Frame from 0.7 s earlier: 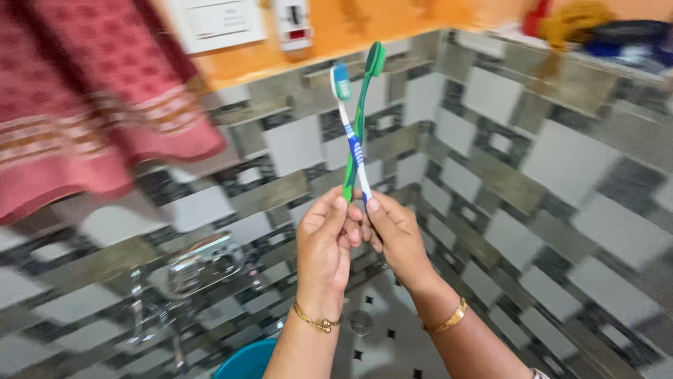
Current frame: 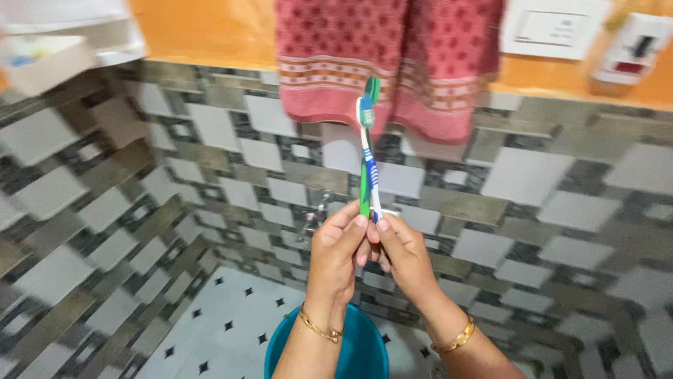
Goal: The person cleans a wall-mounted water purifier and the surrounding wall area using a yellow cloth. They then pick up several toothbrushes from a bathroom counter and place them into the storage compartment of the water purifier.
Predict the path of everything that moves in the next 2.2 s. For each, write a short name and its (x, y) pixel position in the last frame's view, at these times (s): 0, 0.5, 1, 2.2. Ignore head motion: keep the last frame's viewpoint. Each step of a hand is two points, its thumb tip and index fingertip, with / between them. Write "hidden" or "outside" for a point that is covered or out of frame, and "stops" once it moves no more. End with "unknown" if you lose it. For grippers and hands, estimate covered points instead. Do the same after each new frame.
green toothbrush: (366, 158) (226, 196) (20, 215) outside
blue and white toothbrush: (370, 163) (242, 200) (46, 210) outside
left hand: (362, 217)/(374, 199) (261, 263)/(258, 247) (50, 293)/(61, 275) (11, 149)/(36, 147)
right hand: (383, 222)/(367, 234) (277, 260)/(258, 261) (75, 277)/(66, 271) (18, 140)/(17, 142)

